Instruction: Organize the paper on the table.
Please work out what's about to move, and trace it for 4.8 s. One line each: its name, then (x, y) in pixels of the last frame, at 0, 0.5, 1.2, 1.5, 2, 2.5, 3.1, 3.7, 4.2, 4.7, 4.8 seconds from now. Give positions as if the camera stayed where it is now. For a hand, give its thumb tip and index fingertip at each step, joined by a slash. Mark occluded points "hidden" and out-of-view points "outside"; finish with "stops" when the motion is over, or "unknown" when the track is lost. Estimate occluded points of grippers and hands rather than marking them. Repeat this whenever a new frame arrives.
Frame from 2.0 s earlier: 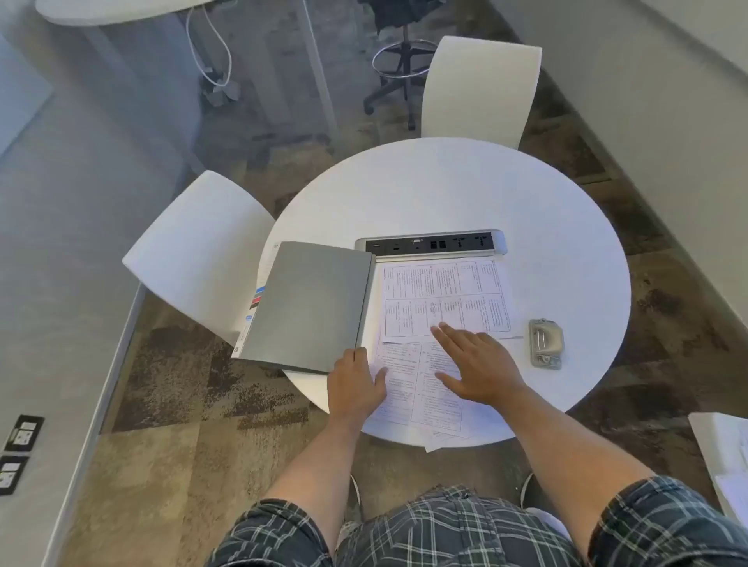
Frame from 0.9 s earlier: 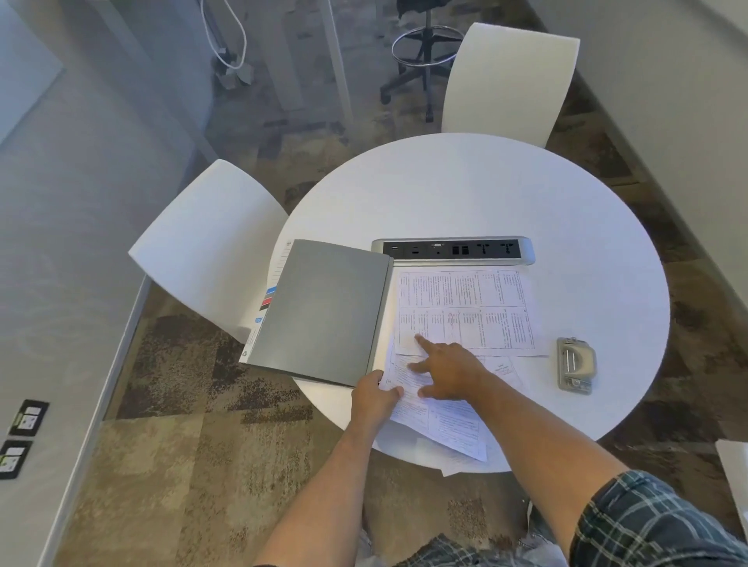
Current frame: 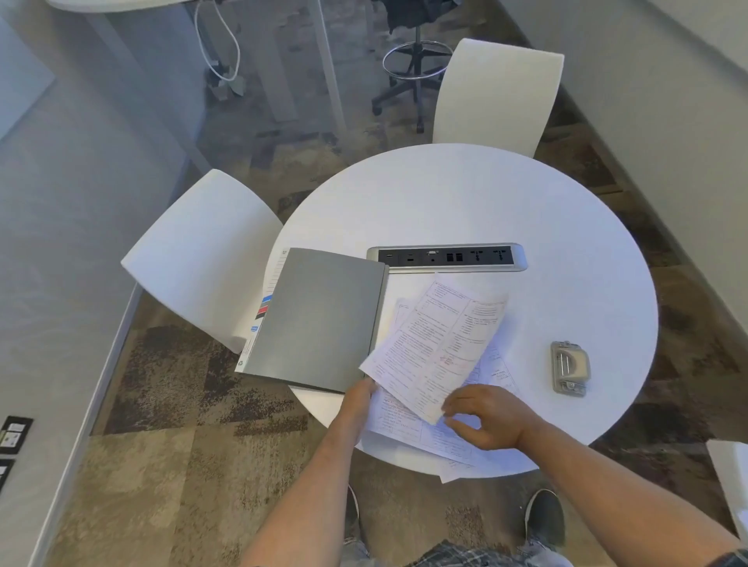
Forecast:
printed paper sheets: (437, 362) (429, 379) (428, 383) (419, 388) (416, 399) (423, 379) (425, 371) (441, 374) (446, 313) (461, 358) (457, 366)
left hand: (378, 390)/(394, 392) (403, 376)/(398, 373) (405, 375)/(404, 367) (396, 379)/(391, 368) (388, 399)/(382, 389) (380, 389)/(376, 381) (379, 374)/(381, 358) (378, 331)/(413, 340) (428, 351)/(419, 334) (423, 365)/(424, 364) (425, 353)/(422, 353)
right hand: (450, 421)/(448, 416) (467, 418)/(484, 439) (464, 356)/(471, 343) (469, 368)/(482, 354) (477, 399)/(503, 374) (516, 343)/(516, 350) (471, 361)/(481, 368) (464, 369)/(462, 361) (467, 342)/(471, 326) (481, 361)/(477, 354) (479, 357)/(481, 349)

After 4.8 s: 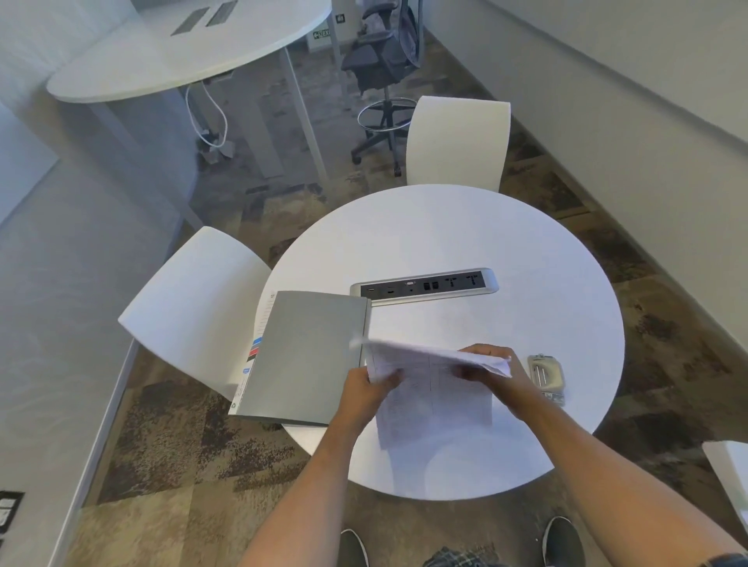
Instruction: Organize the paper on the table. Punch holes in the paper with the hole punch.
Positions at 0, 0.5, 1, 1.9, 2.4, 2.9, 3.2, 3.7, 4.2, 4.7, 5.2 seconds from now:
printed paper sheets: (435, 386) (428, 383) (429, 397) (428, 402) (434, 409) (436, 404) (435, 400) (432, 396) (439, 397) (431, 393) (433, 397)
metal hole punch: (546, 376) (546, 376) (546, 376) (546, 376) (546, 376) (533, 376) (501, 380) (493, 381) (488, 383) (482, 387) (481, 387)
left hand: (404, 376)/(402, 376) (408, 379)/(404, 367) (410, 393)/(405, 380) (398, 395)/(397, 393) (391, 418)/(391, 423) (390, 415)/(391, 420) (390, 412)/(391, 417) (385, 410)/(388, 414) (392, 411)/(394, 416) (385, 410)/(388, 414) (386, 412)/(390, 415)
right hand: (454, 375)/(456, 367) (457, 343)/(456, 343) (484, 311)/(482, 330) (474, 398)/(474, 398) (502, 387)/(499, 381) (546, 373)/(539, 379) (513, 373)/(510, 384) (502, 373)/(501, 379) (493, 374)/(494, 382) (488, 378)/(489, 386) (487, 378)/(490, 387)

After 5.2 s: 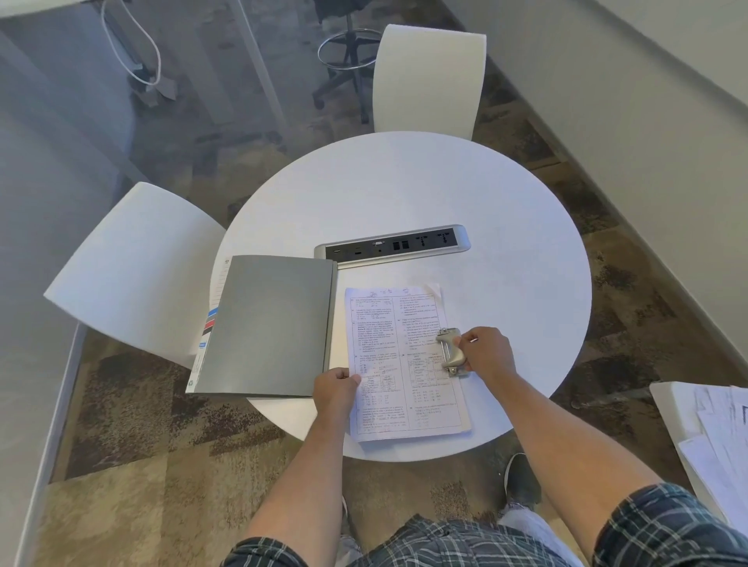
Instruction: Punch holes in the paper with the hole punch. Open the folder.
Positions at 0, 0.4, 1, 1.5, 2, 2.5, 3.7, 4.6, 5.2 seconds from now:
printed paper sheets: (403, 361) (405, 365) (405, 366) (404, 365) (404, 365) (405, 366) (437, 358) (438, 351) (438, 351)
metal hole punch: (452, 352) (454, 352) (453, 352) (454, 352) (454, 352) (465, 349) (506, 334) stops
gray ring binder: (267, 325) (267, 325) (267, 325) (267, 325) (267, 325) (267, 325) (267, 325) (263, 323) (283, 344)
left hand: (356, 379)/(360, 383) (358, 379)/(362, 383) (357, 382)/(348, 384) (359, 381)/(351, 385) (359, 382)/(352, 386) (359, 380)/(356, 385) (376, 359)/(369, 352) (312, 402)/(324, 355) (336, 416)/(357, 379)
right hand: (458, 340)/(461, 349) (457, 342)/(463, 350) (456, 340)/(481, 358) (459, 342)/(479, 364) (455, 340)/(483, 358) (471, 336)/(486, 347) (457, 338)/(458, 323) (351, 393)/(338, 358) (354, 357)/(354, 349)

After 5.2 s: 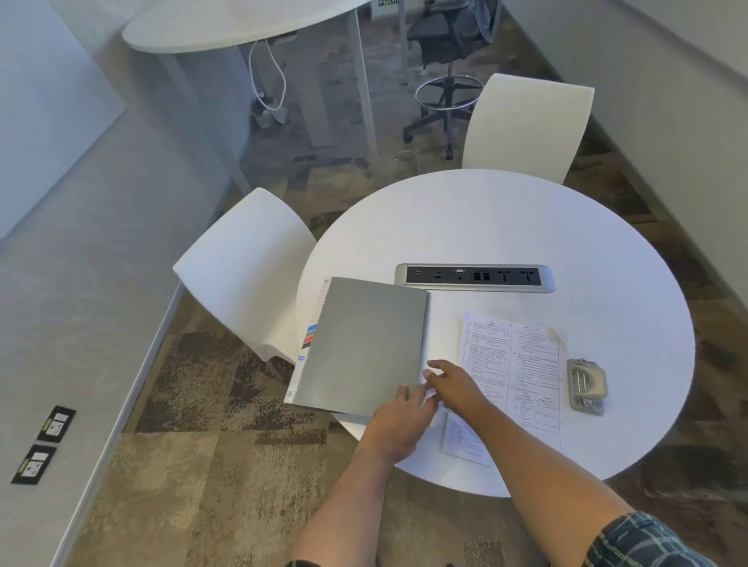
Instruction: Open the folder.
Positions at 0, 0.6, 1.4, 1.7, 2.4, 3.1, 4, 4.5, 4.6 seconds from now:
gray ring binder: (361, 347) (384, 357) (374, 352) (361, 353) (338, 346) (341, 342) (339, 360) stops
left hand: (400, 426)/(426, 395) (424, 439)/(451, 418) (345, 363)/(365, 349) (314, 360)/(326, 343) (217, 377)/(180, 377) (289, 373)/(296, 382) (328, 384)/(318, 364) (348, 391)/(330, 368) (359, 397)/(333, 371)
right hand: (427, 373)/(426, 366) (451, 390)/(450, 395) (421, 398)/(409, 366) (416, 435)/(409, 387) (424, 439)/(414, 389) (425, 436)/(411, 389) (427, 441)/(416, 406) stops

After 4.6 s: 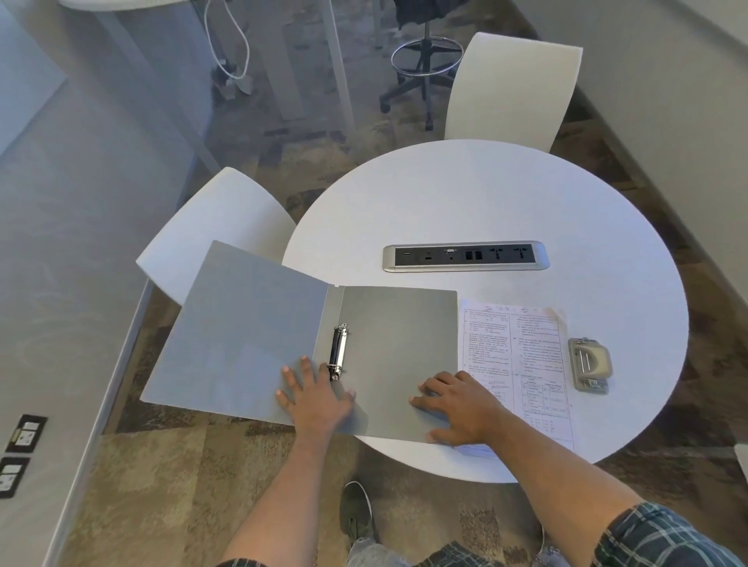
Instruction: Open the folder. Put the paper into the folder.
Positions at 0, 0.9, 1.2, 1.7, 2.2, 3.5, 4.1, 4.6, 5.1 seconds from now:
left hand: (353, 391)/(323, 365) (368, 398)/(327, 362) (360, 392)/(326, 363) (331, 381)/(330, 365) (330, 380)/(328, 366) (402, 388)/(390, 351) (467, 436)/(463, 376) stops
right hand: (427, 432)/(414, 394) (400, 384)/(402, 357) (348, 389)/(338, 367) (363, 389)/(341, 368) (369, 379)/(342, 360) (465, 349)/(458, 331) (542, 390)/(584, 388) (553, 386)/(585, 392) (550, 366)/(567, 400)

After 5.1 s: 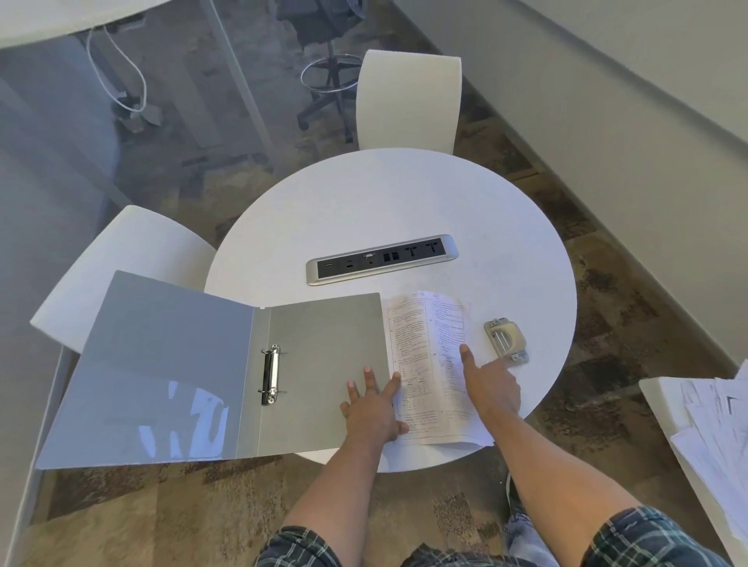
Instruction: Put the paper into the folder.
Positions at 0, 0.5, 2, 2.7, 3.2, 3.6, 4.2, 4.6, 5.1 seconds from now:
printed paper sheets: (432, 368) (431, 362) (432, 346) (346, 376) (336, 359) (374, 334) (396, 331) (384, 355) (385, 350)
gray ring binder: (256, 375) (256, 376) (331, 393) (321, 395) stops
left hand: (404, 428)/(394, 373) (402, 427)/(394, 372) (401, 384)/(406, 380) (318, 355)/(313, 341) (314, 360)/(308, 343) (355, 359)/(350, 337) (365, 345)/(362, 342) (362, 360)/(356, 351) (371, 363)/(361, 346)
right hand: (465, 346)/(487, 374) (450, 338)/(438, 369) (439, 341)/(429, 333) (376, 365)/(380, 358) (387, 367)/(385, 349) (405, 338)/(400, 316) (432, 342)/(432, 331) (413, 348)/(408, 333) (447, 299)/(410, 314)

